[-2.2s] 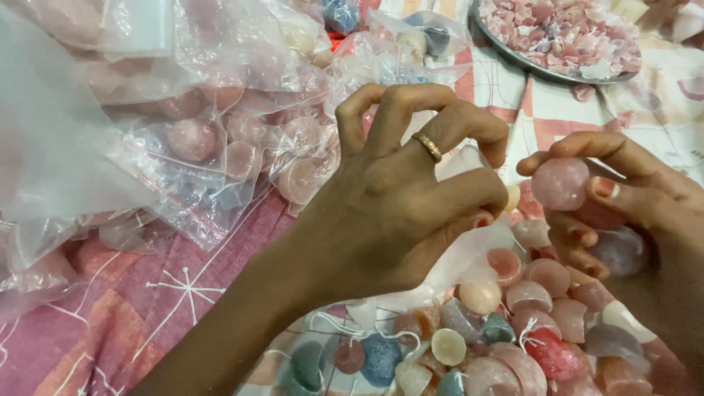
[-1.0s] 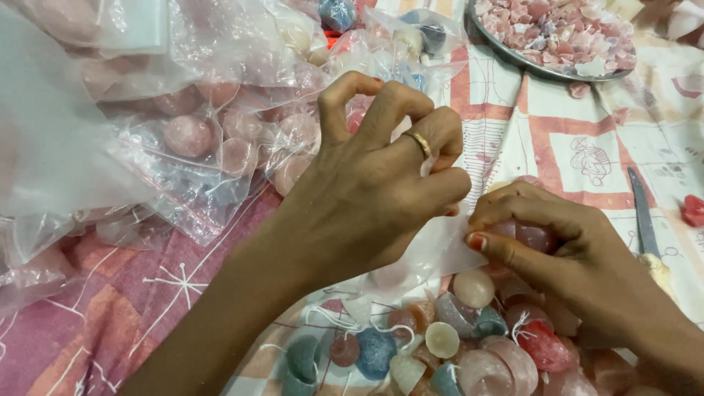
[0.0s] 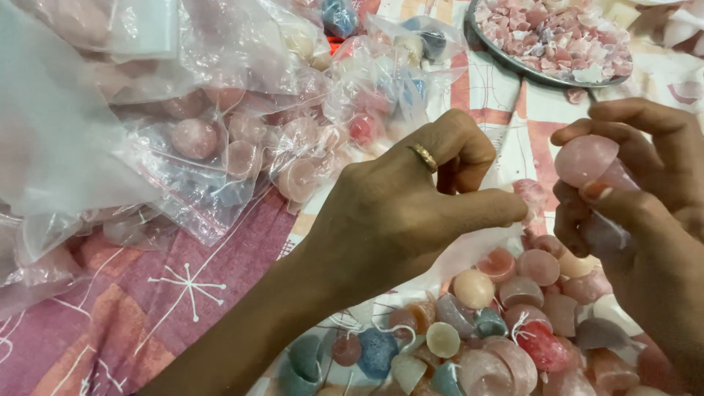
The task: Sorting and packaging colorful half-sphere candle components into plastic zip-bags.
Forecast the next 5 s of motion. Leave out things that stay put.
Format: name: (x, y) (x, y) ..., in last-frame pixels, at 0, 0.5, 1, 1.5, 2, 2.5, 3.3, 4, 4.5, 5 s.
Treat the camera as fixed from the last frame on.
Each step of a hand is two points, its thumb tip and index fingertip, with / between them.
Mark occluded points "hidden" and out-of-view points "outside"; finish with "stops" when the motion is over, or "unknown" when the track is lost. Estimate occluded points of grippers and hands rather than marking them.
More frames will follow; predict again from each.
frosted plastic bag: (468, 242) (476, 245) (478, 246) (465, 241) (464, 234) (426, 207) (450, 219) (457, 229) (454, 238) (440, 201)
handful of pink and lilac wax half-spheres: (596, 187) (544, 207) (533, 217) hidden hidden hidden hidden hidden hidden hidden
pair of pink wax cups: (517, 265) (517, 265) (517, 265) (517, 265) (517, 265) (517, 265) (510, 259) (540, 224) hidden hidden
left hand: (493, 204)/(516, 207) (510, 231)/(523, 218) (510, 227)/(526, 213) (494, 213)/(508, 205) (488, 194)/(497, 195) (443, 148)/(442, 140) (465, 173)/(463, 166) (473, 189)/(479, 177) (479, 198)/(489, 180) (452, 151)/(460, 137)
right hand: (594, 192)/(596, 125) (521, 218)/(507, 177) (531, 232)/(492, 198) (498, 193)/(469, 181) (552, 193)/(520, 119) (634, 170)/(632, 148) (548, 287)/(520, 238) (559, 255)/(551, 195) (484, 240)/(495, 188) (489, 243)/(477, 194)

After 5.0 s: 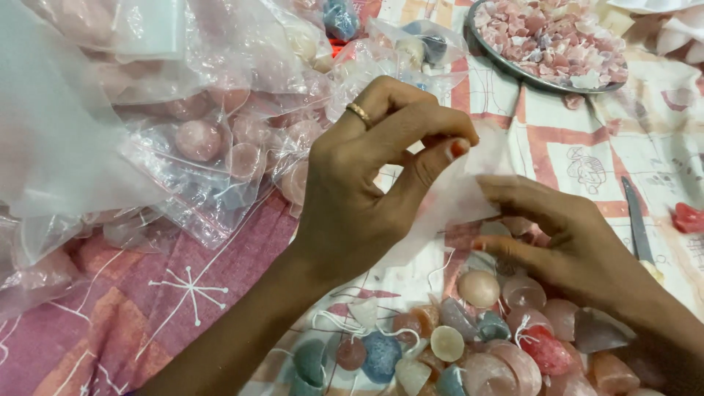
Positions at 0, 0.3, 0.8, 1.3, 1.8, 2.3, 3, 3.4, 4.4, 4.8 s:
frosted plastic bag: (451, 196) (466, 208) (492, 185) (436, 137) (441, 146) (507, 152) (479, 201) (469, 220) (259, 54) (269, 68)
left hand: (462, 148)/(471, 134) (499, 228)/(461, 86) (490, 245)/(473, 152) (368, 122)/(411, 119) (380, 88)/(442, 70) (465, 197)/(438, 134) (442, 163)/(471, 150) (413, 192)/(421, 209) (427, 180)/(439, 172) (426, 186)/(440, 183)
right hand: (493, 241)/(480, 194) (523, 207)/(513, 189) (557, 172)/(549, 162) (513, 211)/(534, 117) (498, 224)/(476, 189) (525, 200)/(518, 206) (555, 183)/(554, 168) (536, 204)/(520, 206) (261, 32)/(256, 25) (267, 45)/(283, 25)

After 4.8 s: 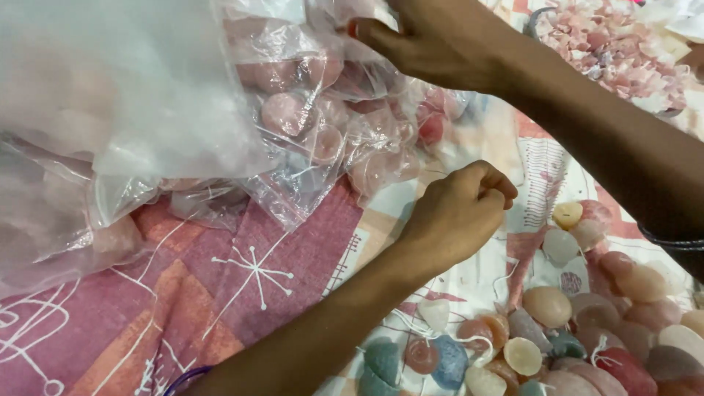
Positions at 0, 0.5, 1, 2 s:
red half-sphere candle with wick: (624, 371) (624, 371) (611, 357) (511, 278)
left hand: (497, 195)/(508, 194) (579, 297)/(582, 249) outside/(619, 336) (465, 279)/(490, 233)
right hand: (359, 31)/(373, 13) (654, 223)/(605, 154) unknown

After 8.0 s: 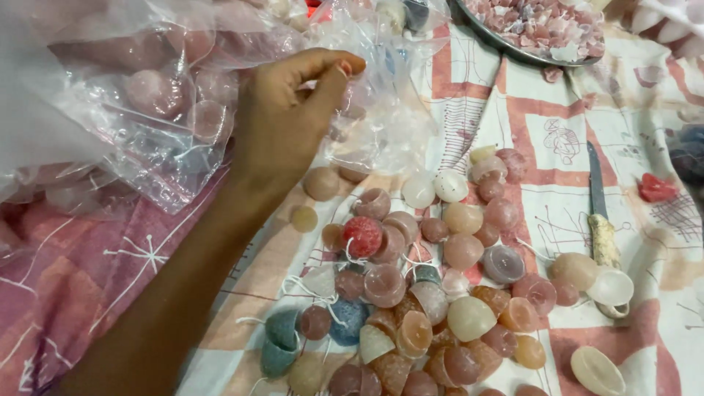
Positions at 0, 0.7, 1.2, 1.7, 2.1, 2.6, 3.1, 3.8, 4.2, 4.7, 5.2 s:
clear zip bag with red seal: (380, 116) (347, 74) (348, 70) (367, 82) (395, 111) (442, 181) (429, 151) (427, 202) (434, 210) (432, 198) (419, 195)
cream and mauve wax half-spheres: (336, 178) (336, 178) (329, 186) (427, 185) (537, 126) (483, 188) (492, 184) (465, 212) (447, 199) (490, 190) hidden
left hand: (325, 60)/(357, 70) (276, 18)/(282, 33) (289, 53)/(317, 21) (312, 73)/(347, 28) (384, 116)/(397, 81) (451, 184)/(472, 147) (407, 127)/(418, 111) (429, 203)/(457, 158) (434, 198)/(452, 164) (426, 190)/(450, 151) (424, 180)/(444, 145)

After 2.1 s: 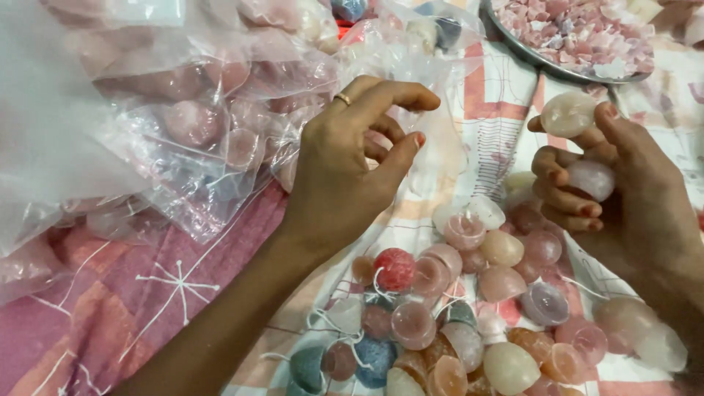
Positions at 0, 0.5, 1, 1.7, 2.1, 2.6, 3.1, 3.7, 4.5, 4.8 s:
clear zip bag with red seal: (429, 132) (475, 200) (462, 170) (460, 221) (468, 230) (466, 219) (453, 216) (411, 150) (434, 166) (429, 173)
cream and mauve wax half-spheres: (579, 145) (518, 208) (528, 204) (501, 233) (480, 218) (529, 213) hidden hidden hidden hidden
left hand: (418, 137)/(432, 103) (486, 205)/(508, 167) (441, 147)/(453, 132) (463, 224)/(492, 178) (468, 218)/(487, 184) (460, 210)/(485, 171) (458, 201)/(478, 164) (381, 124)/(410, 91) (428, 159)/(461, 140) (440, 168)/(455, 140)
right hand: (611, 111)/(542, 138) (486, 226)/(485, 203) (498, 209)/(498, 204) (487, 260)/(509, 201) (474, 233)/(540, 187) (538, 251)/(563, 199) (483, 234)/(483, 211) (511, 217)/(539, 184) (434, 309)/(416, 252) (437, 296)/(435, 240)

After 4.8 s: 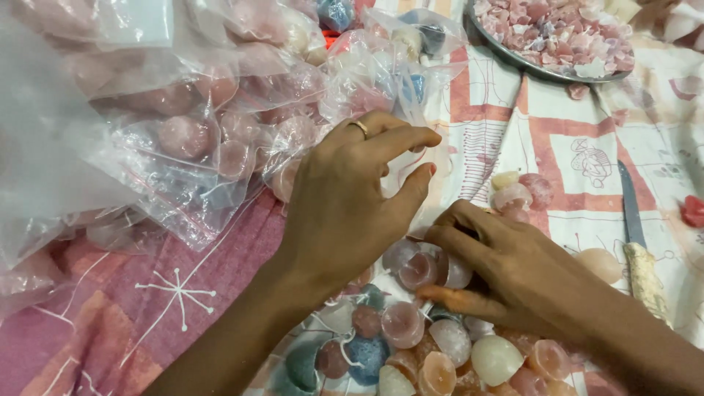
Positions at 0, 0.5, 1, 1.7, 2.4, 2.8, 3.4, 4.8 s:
clear zip bag with red seal: (412, 176) (428, 175) (430, 209) (416, 206) (431, 221) (455, 211) (453, 227) (449, 224)
handful of pale pink wax half-spheres: (424, 268) (437, 266) (533, 228) (495, 224) (516, 231) (526, 214) hidden hidden
left hand: (423, 171)/(436, 144) (424, 177)/(434, 132) (433, 200)/(463, 151) (409, 174)/(442, 153) (397, 151)/(430, 152) (438, 203)/(456, 190) (447, 222)/(478, 192) (459, 209)/(479, 179)
right hand: (426, 296)/(424, 241) (421, 292)/(426, 247) (488, 243)/(545, 186) (466, 238)/(466, 207) (492, 251)/(495, 239) (500, 235)/(512, 219) (478, 245)/(506, 205) (471, 262)/(482, 218)

